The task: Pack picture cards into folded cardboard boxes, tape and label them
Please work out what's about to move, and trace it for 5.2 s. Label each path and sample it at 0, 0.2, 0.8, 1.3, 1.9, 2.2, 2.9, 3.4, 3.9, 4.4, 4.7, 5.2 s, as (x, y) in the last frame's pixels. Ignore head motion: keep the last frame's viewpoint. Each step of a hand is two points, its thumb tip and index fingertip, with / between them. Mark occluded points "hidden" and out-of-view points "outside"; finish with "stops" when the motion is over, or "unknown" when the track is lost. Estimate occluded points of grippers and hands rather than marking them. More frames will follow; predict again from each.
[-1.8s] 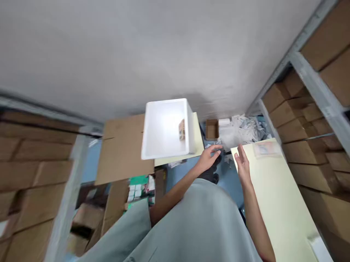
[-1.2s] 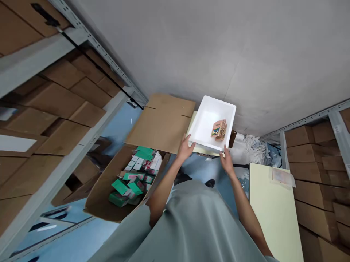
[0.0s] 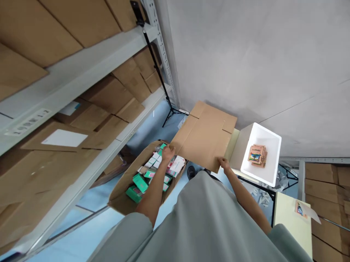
folding cardboard box: (204, 135) (204, 135) (266, 150) outside outside outside outside outside outside outside outside outside
left hand: (173, 147)/(170, 144) (171, 146)/(170, 145) (219, 138)/(219, 137) outside/(339, 211) outside outside outside outside outside outside outside outside
right hand: (216, 154)/(218, 161) (219, 155)/(222, 160) (289, 227)/(281, 224) outside outside outside outside outside outside outside outside outside

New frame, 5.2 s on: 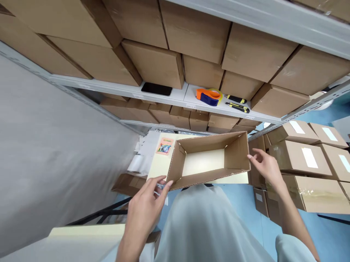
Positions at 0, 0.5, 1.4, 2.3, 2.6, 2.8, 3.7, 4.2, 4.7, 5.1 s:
folding cardboard box: (209, 158) (213, 152) (209, 151) (213, 149) (216, 145) (219, 151) (218, 148) (216, 150) (214, 148) (211, 148)
left hand: (170, 180)/(166, 177) (176, 162)/(176, 160) (173, 160)/(175, 156) (192, 155)/(189, 146) (195, 149)/(192, 142) (197, 147)/(191, 139) (193, 145)/(191, 147) stops
right hand: (249, 153)/(252, 149) (245, 164)/(244, 158) (228, 164)/(227, 156) (237, 140)/(234, 151) (248, 151)/(241, 158) (243, 149)/(247, 147) (248, 154)/(247, 150) (245, 152)/(245, 152) (236, 152)/(240, 151) (237, 152)/(241, 152)

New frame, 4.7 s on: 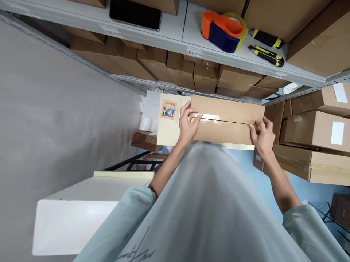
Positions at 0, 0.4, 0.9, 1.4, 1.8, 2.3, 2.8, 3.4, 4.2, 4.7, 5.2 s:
folding cardboard box: (226, 121) (222, 121) (219, 126) (213, 149) stops
orange and blue tape dispenser: (223, 31) (223, 31) (223, 31) (223, 31) (218, 27) (221, 46) (233, 105) (195, 127) (190, 143) (196, 149) hidden
left hand: (201, 113)/(197, 113) (200, 114)/(196, 114) (195, 120)/(194, 119) (205, 51)/(207, 50) (203, 57)/(208, 51) (209, 91)/(208, 83) (210, 145)/(212, 142) (109, 171)/(81, 149) (120, 179)/(129, 179) (144, 153)/(152, 157) (146, 136)/(149, 140)
right hand: (250, 125)/(254, 123) (252, 125)/(255, 124) (249, 128)/(252, 127) (231, 47)/(236, 27) (216, 42)/(225, 29) (211, 54)/(212, 59) (216, 139)/(211, 125) (194, 146)/(194, 146) (201, 150)/(196, 152) (192, 168)/(202, 164) unknown

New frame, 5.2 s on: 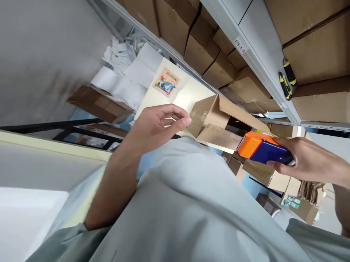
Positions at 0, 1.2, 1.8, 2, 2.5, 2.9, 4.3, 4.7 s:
folding cardboard box: (219, 124) (219, 124) (207, 118) (210, 118) (210, 123) (213, 122) (218, 123) (221, 124)
left hand: (193, 120)/(186, 123) (203, 114)/(201, 115) (207, 132)/(203, 104) (212, 138)/(207, 110) (226, 101)/(230, 88) (220, 114)/(228, 102) (220, 130)/(230, 111) (210, 134)/(221, 120)

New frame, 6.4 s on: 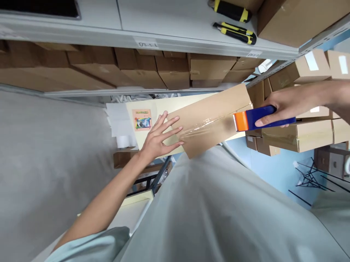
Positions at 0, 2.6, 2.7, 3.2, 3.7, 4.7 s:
folding cardboard box: (208, 122) (210, 110) (209, 107) (197, 119) (192, 126) (204, 115)
orange and blue tape dispenser: (260, 119) hidden (247, 95) (247, 111) (182, 12) (180, 8)
left hand: (184, 143)/(183, 128) (185, 129)/(187, 116) (182, 126)/(184, 112) (157, 123)/(155, 101) (181, 64)/(188, 24) (168, 115)/(155, 113)

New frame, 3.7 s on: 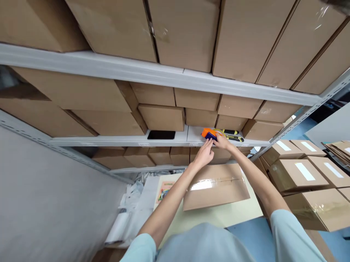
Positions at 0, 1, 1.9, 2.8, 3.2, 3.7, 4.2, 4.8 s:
folding cardboard box: (215, 186) (222, 179) (226, 177) (218, 181) (222, 187) (218, 189) (216, 189) (223, 173)
left hand: (212, 152)/(215, 140) (200, 180)/(192, 179) (225, 174)/(216, 164) (192, 177)/(195, 177) (179, 182)/(191, 183) (193, 201)/(191, 200) (189, 186)/(192, 189) (193, 192)/(194, 191)
right hand: (213, 140)/(215, 136) (250, 176)/(244, 171) (229, 177)/(226, 166) (242, 167)/(235, 169) (255, 172)/(242, 174) (243, 196)/(241, 190) (241, 181)/(237, 186) (256, 182)/(250, 185)

